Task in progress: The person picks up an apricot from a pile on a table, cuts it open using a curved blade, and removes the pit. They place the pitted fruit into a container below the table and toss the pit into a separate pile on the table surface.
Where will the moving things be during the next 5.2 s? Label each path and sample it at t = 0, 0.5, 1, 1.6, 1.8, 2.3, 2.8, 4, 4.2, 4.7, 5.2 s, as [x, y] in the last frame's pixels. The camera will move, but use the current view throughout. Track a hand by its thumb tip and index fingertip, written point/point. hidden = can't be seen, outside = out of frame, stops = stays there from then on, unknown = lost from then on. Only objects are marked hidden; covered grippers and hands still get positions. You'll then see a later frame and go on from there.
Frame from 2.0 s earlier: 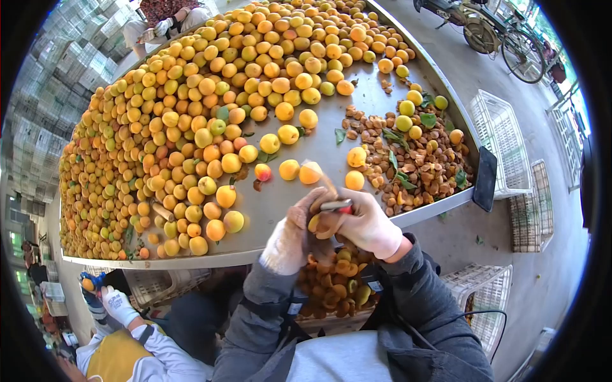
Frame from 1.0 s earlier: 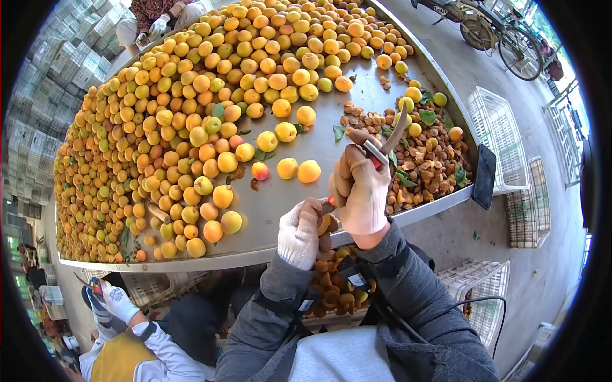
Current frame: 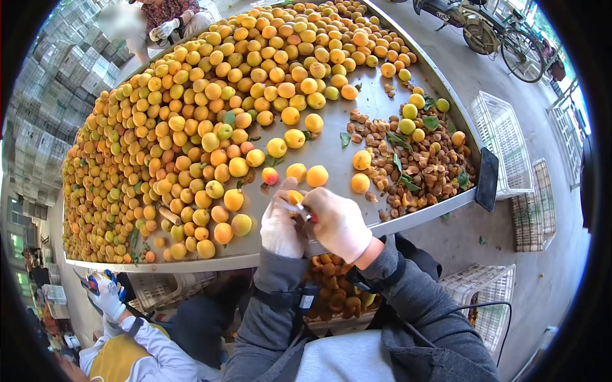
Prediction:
curved knife with red handle: [305, 211] [327, 203] [425, 150] [357, 207] [336, 217] [327, 220] [328, 220] [319, 219] [363, 198] [361, 209] [409, 177]
orange apricot: [295, 200] [303, 210] hidden hidden hidden hidden hidden hidden hidden hidden hidden
orange apricot: [361, 183] [361, 183] [367, 182] [329, 188] [315, 197] [308, 208] [309, 210] [311, 208] [299, 201] [303, 203] [340, 219]
left hand: [280, 192]/[292, 183] [287, 202]/[305, 194] [362, 185]/[348, 174] [318, 192]/[323, 172] [303, 202]/[310, 182] [310, 215]/[298, 189] [321, 221]/[308, 195] [327, 219]/[315, 188] [323, 213]/[305, 181] [282, 195]/[312, 187] [317, 201]/[340, 212]
right hand: [307, 213]/[311, 202] [322, 205]/[323, 197] [406, 151]/[402, 148] [355, 212]/[353, 204] [337, 225]/[329, 212] [322, 227]/[314, 217] [319, 227]/[316, 218] [320, 237]/[314, 229] [346, 217]/[335, 206] [347, 217]/[335, 211] [375, 169]/[373, 157]

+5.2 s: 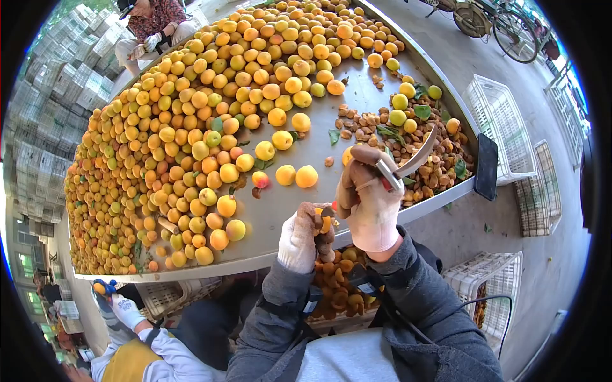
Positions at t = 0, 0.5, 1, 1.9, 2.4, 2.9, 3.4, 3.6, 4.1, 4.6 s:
curved knife with red handle: [392, 175] [360, 152] [387, 133] [326, 210] [311, 217] [317, 215] [319, 216] [317, 213] [314, 214] [310, 216]
orange apricot: [324, 223] [318, 217] [257, 196] hidden hidden hidden hidden hidden hidden hidden
yellow-orange apricot: [349, 156] [349, 156] [349, 156] [286, 199] [291, 200] [307, 206] [304, 206] [304, 201] [300, 201] [296, 198]
left hand: [300, 204]/[328, 213] [300, 193]/[324, 212] [266, 189]/[260, 177] [274, 207]/[281, 181] [278, 209]/[280, 184] [307, 219]/[285, 187] [314, 220]/[285, 184] [305, 221]/[288, 185] [305, 221]/[278, 181] [289, 210]/[280, 178]
right hand: [355, 169]/[352, 156] [342, 147]/[336, 138] [376, 133]/[372, 126] [321, 222]/[313, 215] [312, 225]/[307, 220] [307, 227]/[301, 217] stops

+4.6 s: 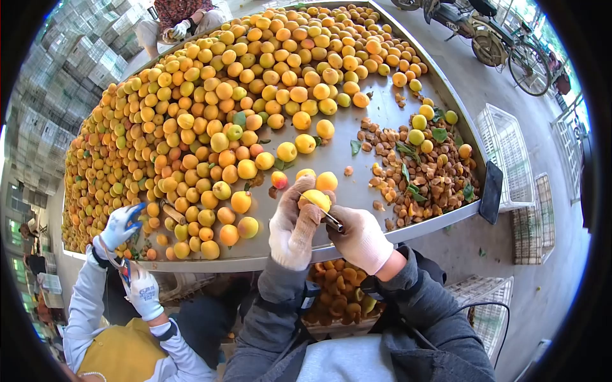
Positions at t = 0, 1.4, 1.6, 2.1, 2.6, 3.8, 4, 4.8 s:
curved knife with red handle: [333, 221] [339, 222] [339, 218] [339, 219] [337, 221] [345, 220] [341, 223] [379, 185]
yellow-orange apricot: [316, 202] [324, 211] [323, 206] [320, 207] [322, 198] [318, 202] [316, 203] [329, 207]
left hand: [322, 213]/[312, 180] [325, 226]/[316, 186] [323, 217]/[315, 185] [328, 217]/[312, 188] [318, 207]/[325, 191] [324, 212]/[315, 181] [326, 215]/[314, 182] [331, 224]/[325, 186]
right hand: [328, 230]/[325, 223] [332, 233]/[327, 228] [324, 230]/[321, 224] [323, 238]/[321, 236] [332, 231]/[324, 219] [346, 233]/[336, 224] [346, 231]/[338, 224] [355, 195]/[348, 187]

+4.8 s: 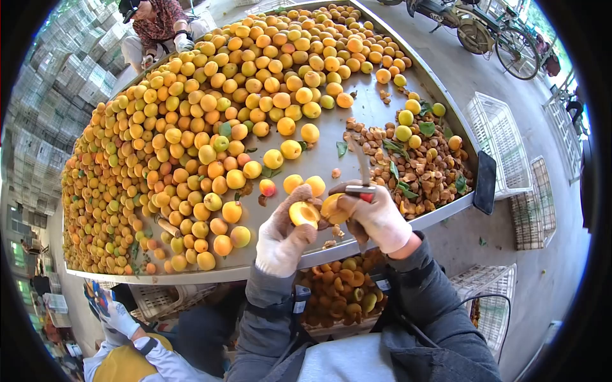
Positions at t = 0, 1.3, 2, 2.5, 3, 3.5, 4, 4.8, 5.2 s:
curved knife with red handle: [362, 187] [389, 179] [373, 172] [389, 190] [375, 173] [304, 217] [306, 229] [327, 210] [338, 200]
yellow-orange apricot: [316, 212] [333, 234] [328, 229] [331, 229] [326, 237] [301, 204] [300, 212] hidden hidden
orange apricot: [315, 186] [315, 186] [315, 186] [315, 186] [315, 186] [315, 186] [315, 186] [312, 187] [292, 197]
left hand: [316, 230]/[309, 192] [322, 214]/[336, 218] [313, 208]/[332, 215] [314, 208]/[334, 214] [308, 211]/[329, 219] [284, 204]/[297, 193] [285, 213]/[301, 202] [271, 202]/[277, 190] [284, 203]/[289, 183]
right hand: [339, 199]/[332, 191] [352, 181]/[351, 167] [352, 171]/[346, 160] [352, 179]/[351, 167] [353, 172]/[349, 161] [309, 222]/[309, 214] [316, 230]/[307, 218] [318, 189]/[314, 174] [320, 214]/[315, 200]

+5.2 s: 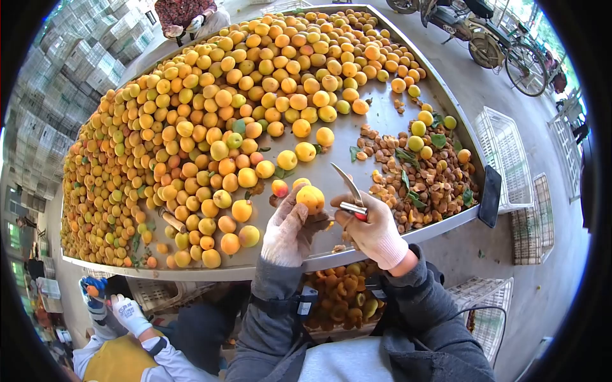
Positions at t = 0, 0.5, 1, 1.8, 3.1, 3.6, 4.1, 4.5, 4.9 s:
curved knife with red handle: [355, 205] [339, 217] [342, 223] [342, 230] [341, 227] [334, 230] [427, 189] [417, 196] [398, 178]
orange apricot: [310, 200] [317, 196] [326, 209] [324, 220] [324, 221] [316, 226] [323, 231] [348, 238] [341, 237]
left hand: [302, 205]/[306, 185] [311, 209]/[312, 181] [328, 222]/[323, 190] [337, 237]/[319, 197] [338, 237]/[313, 196] [333, 237]/[313, 197] [312, 214]/[332, 205] [340, 218]/[359, 216] [328, 212]/[349, 207]
right hand: [336, 218]/[333, 204] [338, 228]/[331, 214] [335, 227]/[330, 216] [330, 240]/[322, 226] [331, 238]/[324, 225] [320, 249]/[313, 241] [388, 185]/[384, 176] [382, 187]/[379, 175] [375, 171]/[371, 159]

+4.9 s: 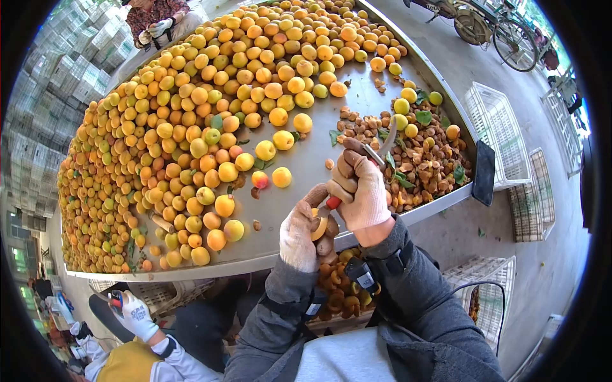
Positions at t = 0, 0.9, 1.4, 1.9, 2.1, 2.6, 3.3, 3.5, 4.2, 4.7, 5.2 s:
curved knife with red handle: [376, 159] [390, 162] [376, 187] [385, 166] [331, 163] [280, 193] [303, 224] [302, 225] [310, 223] [302, 220] [303, 219]
orange apricot: [318, 225] [296, 225] [305, 225] [334, 283] hidden hidden hidden hidden hidden hidden hidden
yellow apricot: [281, 177] [281, 177] [281, 177] [281, 177] [281, 177] [285, 213] [273, 205] [279, 207] [296, 212] [287, 211] [289, 211]
left hand: [301, 201]/[327, 194] [267, 203]/[305, 197] [286, 201]/[313, 196] [344, 280]/[358, 257] [310, 250]/[326, 232] [254, 207]/[266, 187] [244, 212]/[269, 188] [255, 216]/[271, 193] [304, 231]/[274, 197] [292, 239]/[270, 198] [292, 234]/[266, 194]
right hand: [350, 153]/[345, 141] [375, 174]/[383, 159] [370, 199]/[372, 185] [358, 177]/[356, 168] [314, 182]/[314, 167] [282, 226]/[268, 202] [298, 235]/[293, 227] [297, 235]/[292, 225] [302, 231]/[290, 219] [292, 232]/[283, 220] [290, 230]/[282, 219]

